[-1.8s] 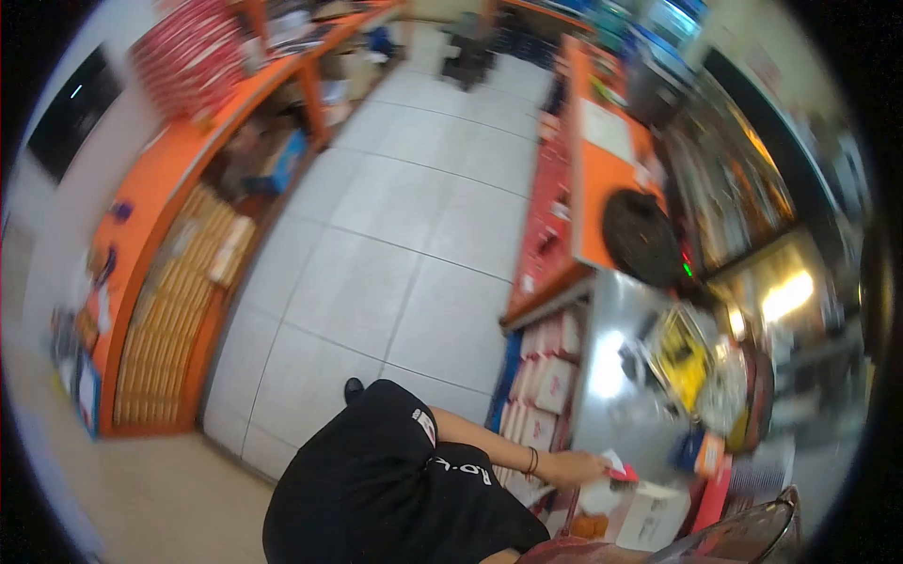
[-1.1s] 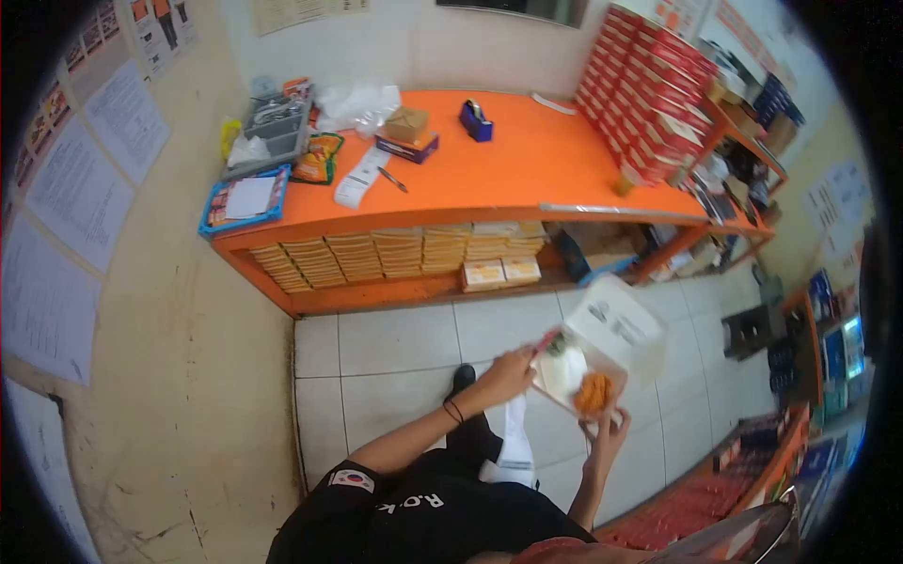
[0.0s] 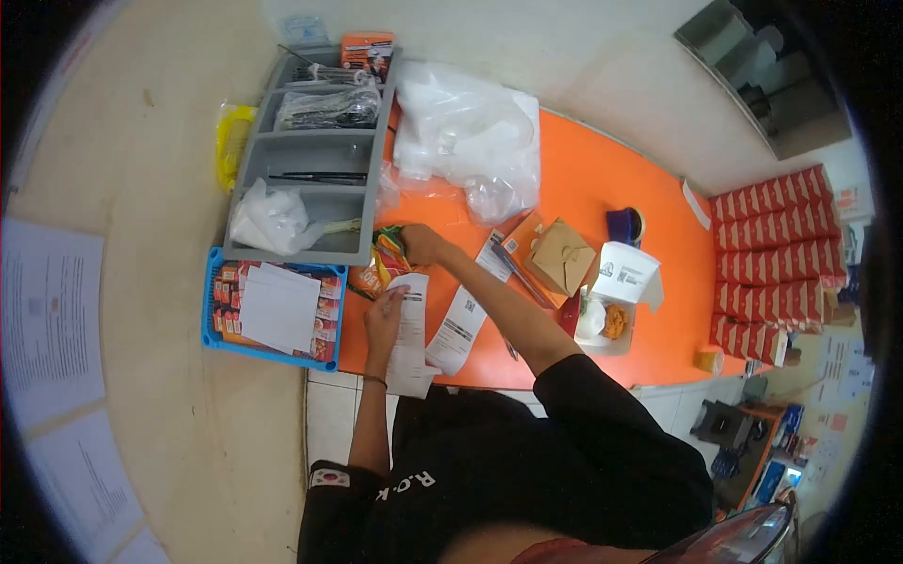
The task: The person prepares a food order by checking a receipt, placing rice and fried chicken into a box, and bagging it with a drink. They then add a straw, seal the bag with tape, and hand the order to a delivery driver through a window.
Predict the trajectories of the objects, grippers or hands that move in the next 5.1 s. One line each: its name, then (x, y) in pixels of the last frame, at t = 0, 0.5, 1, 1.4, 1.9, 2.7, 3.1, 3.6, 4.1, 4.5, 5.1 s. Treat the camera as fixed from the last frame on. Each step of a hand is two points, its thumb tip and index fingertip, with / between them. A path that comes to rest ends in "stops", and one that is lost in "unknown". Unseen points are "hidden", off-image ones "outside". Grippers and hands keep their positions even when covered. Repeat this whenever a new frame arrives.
white and red food box: (610, 300) (610, 300) (610, 300) (610, 300) (610, 300) (610, 300) (610, 300) (610, 300) (620, 312) (631, 346) (623, 334)
long paper order receipt: (408, 336) (399, 341) (399, 340) (441, 383) (500, 388) (519, 348) (508, 331) stops
green and yellow sauce pouch: (384, 262) (394, 259) (403, 260) stops
small sauce sachet: hidden hidden hidden (489, 242) (630, 337) (623, 349) (623, 349) (623, 349) (623, 349) hidden hidden
pen: (509, 347) (509, 347) (509, 347) (509, 347) (509, 347) (581, 359) (541, 347) (532, 313) stops
left hand: (403, 291)/(410, 285) (406, 288)/(408, 286) (421, 300)/(417, 295) (470, 355)/(465, 342) (532, 392)/(533, 359) (538, 362)/(524, 319) (540, 378)/(523, 321) (538, 360)/(514, 323) (617, 294)/(614, 279) (613, 348)/(624, 334) (621, 360)/(621, 334)
right hand: (406, 251)/(403, 245) (409, 266)/(408, 255) (441, 245)/(439, 242) (490, 247)/(494, 239) (631, 335)/(638, 325) (585, 357)/(583, 367) (547, 351)/(542, 352) (636, 321)/(646, 311) (672, 316)/(669, 310) (663, 350)/(667, 342) (641, 362)/(642, 355)

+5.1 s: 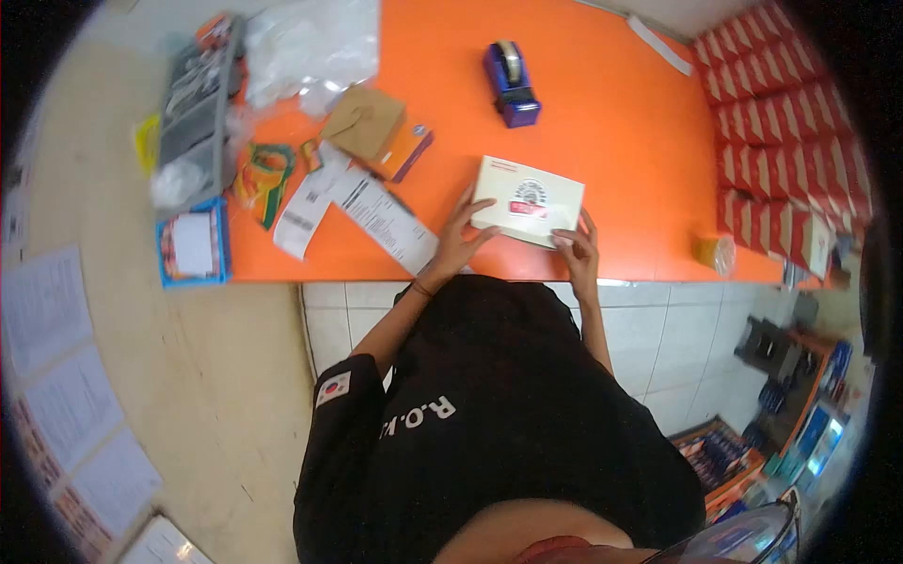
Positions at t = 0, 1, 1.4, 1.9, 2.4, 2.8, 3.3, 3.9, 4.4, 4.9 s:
sealed plastic drink cup: (715, 252) (715, 252) (710, 247) (615, 207) stops
small clear plastic bag: hidden hidden hidden hidden hidden hidden hidden hidden (141, 189) (270, 116)
left hand: (500, 233)/(493, 197) (524, 235)/(537, 206) (480, 216)/(489, 197) (479, 193)/(490, 183) (265, 143)/(254, 133) (186, 187)/(180, 184) (172, 170)/(169, 174) (152, 164)/(147, 163) (129, 183)/(140, 166) (277, 132)/(277, 114)
right hand: (554, 239)/(555, 229) (647, 248)/(662, 234) (709, 233)/(730, 229) (598, 206)/(627, 178) (600, 199)/(638, 172) (580, 117)/(605, 92) (518, 65)/(535, 35) (169, 126)/(165, 118) (155, 178)/(144, 178) (283, 126)/(298, 97)

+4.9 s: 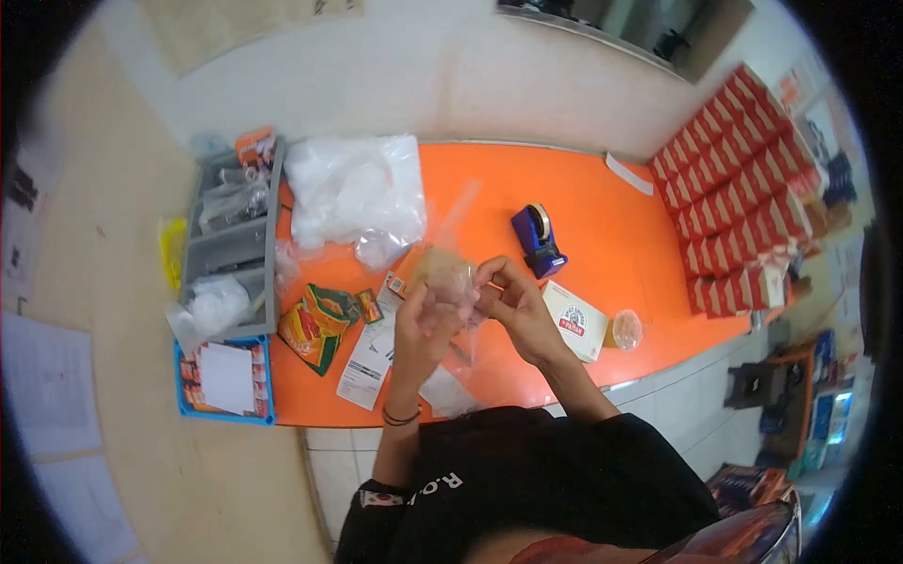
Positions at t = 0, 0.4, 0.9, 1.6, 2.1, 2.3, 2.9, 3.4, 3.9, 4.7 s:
sealed plastic drink cup: (624, 331) (624, 331) (624, 331) (624, 331) (624, 331) (624, 331) (624, 331) (625, 331) (645, 336) (548, 344)
small clear plastic bag: (451, 282) (557, 373) (598, 373) (614, 368) (614, 354) (615, 319) (600, 319) (567, 411) (547, 374) (501, 354)
left hand: (465, 299)/(453, 281) (555, 347)/(549, 344) (583, 350)/(574, 348) (582, 367)/(578, 363) (599, 354)/(592, 355) (604, 323)/(605, 317) (578, 312)/(582, 318) (533, 410)/(544, 399) (526, 382)/(539, 363) (498, 357)/(488, 332)
right hand: (479, 296)/(473, 269) (576, 342)/(561, 339) (567, 377)/(569, 365) (645, 345)/(649, 329) (630, 355)/(633, 351) (640, 330)/(651, 319) (636, 314)/(644, 316) (621, 353)/(638, 318) (635, 342)/(661, 315) (536, 356)/(563, 317)

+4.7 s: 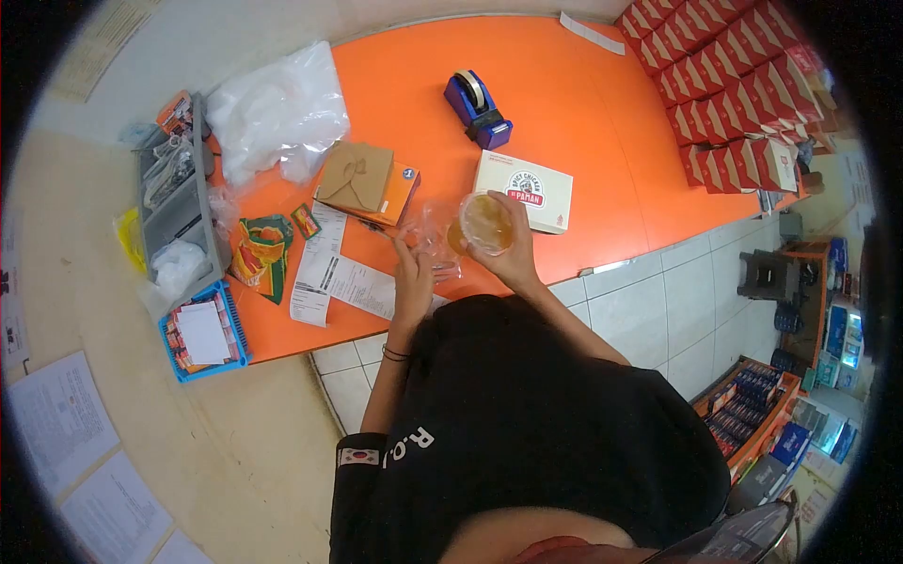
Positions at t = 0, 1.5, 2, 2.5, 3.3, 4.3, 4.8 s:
sealed plastic drink cup: (483, 226) (456, 236) (456, 236) (456, 236) (462, 239) (480, 265) (480, 265)
small clear plastic bag: (432, 244) (452, 245) (455, 247) (454, 246) (464, 240) (485, 264) (486, 269)
left hand: (428, 248)/(413, 222) (425, 243)/(413, 233) (419, 250)/(420, 240) (420, 252)/(416, 241) (410, 251)/(422, 263) (479, 246)/(484, 233) (472, 261)/(477, 245)
right hand: (467, 242)/(492, 190) (487, 231)/(489, 217) (503, 223)/(494, 214) (494, 230)/(494, 210) (514, 246)/(510, 230) (489, 257)/(481, 248) (497, 252)/(484, 210)

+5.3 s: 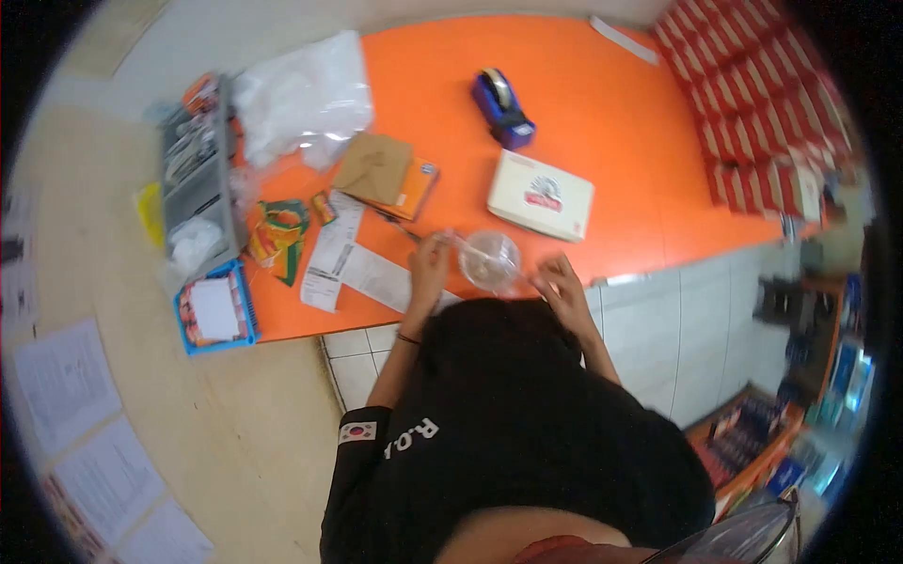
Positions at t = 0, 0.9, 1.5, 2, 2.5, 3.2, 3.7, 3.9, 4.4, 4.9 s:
white and red food box: (540, 196) (540, 196) (540, 196) (540, 196) (540, 196) (540, 196) (540, 196) (540, 196) (540, 201) (584, 223)
large translucent carrier bag: hidden (244, 116) (267, 98) (207, 138) (291, 155) (518, 186) (536, 164) (544, 148) (515, 173) (583, 190)
left hand: (446, 235)/(452, 233) (251, 135)/(254, 129) (262, 95)/(263, 98) (298, 101)/(296, 99) (322, 131)/(314, 55) (460, 169)/(446, 171) (385, 158)/(369, 149) (407, 146)/(394, 122) (489, 192)/(485, 177) (563, 195)/(569, 186)
right hand: (533, 277)/(530, 271) (411, 191)/(401, 175) (285, 81)/(283, 81) (248, 121)/(240, 112) (348, 10)/(365, 38) (580, 117)/(611, 100) (669, 194)/(673, 182) (608, 171)/(628, 138) (550, 193)/(565, 166) (619, 218)/(621, 219)

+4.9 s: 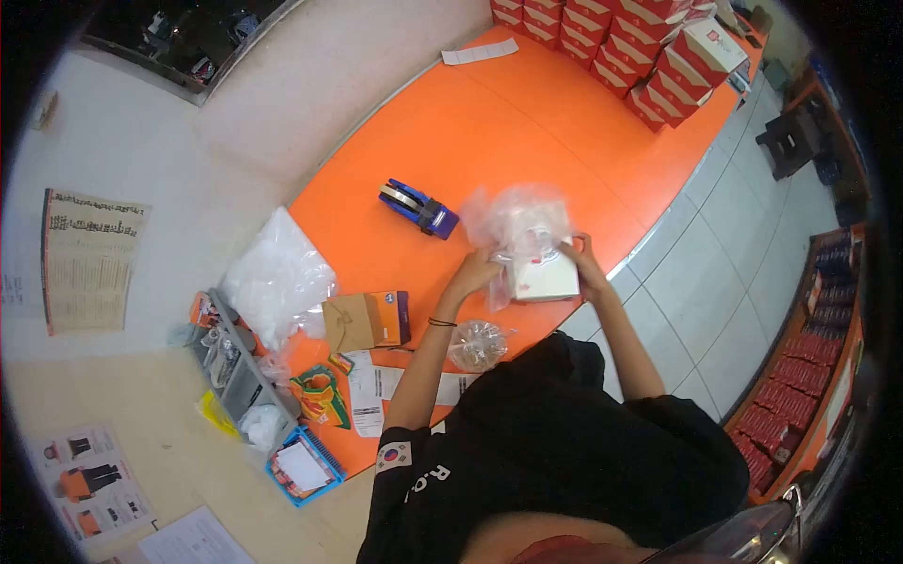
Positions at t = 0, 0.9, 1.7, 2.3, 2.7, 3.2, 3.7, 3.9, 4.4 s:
white and red food box: (539, 257) (463, 253) (510, 260) (509, 208) (490, 262) (391, 359) (339, 367) stops
large translucent carrier bag: (516, 233) (401, 286) (512, 255) (509, 222) (464, 271) (343, 400) (264, 369) stops
left hand: (497, 256)/(501, 240) (430, 362)/(462, 316) (419, 204)/(433, 187) (506, 213)/(460, 182) (407, 158)/(409, 153) (329, 369)/(329, 337) (210, 348)/(199, 351) (207, 335)/(204, 335) (252, 369)/(243, 364)
right hand: (558, 238)/(567, 230) (485, 189)/(445, 181) (536, 222)/(521, 213) (534, 277)/(529, 235) (608, 245)/(573, 217) (487, 254)/(467, 238) (320, 237)/(322, 226) (268, 259)/(266, 256) (214, 356)/(210, 318)

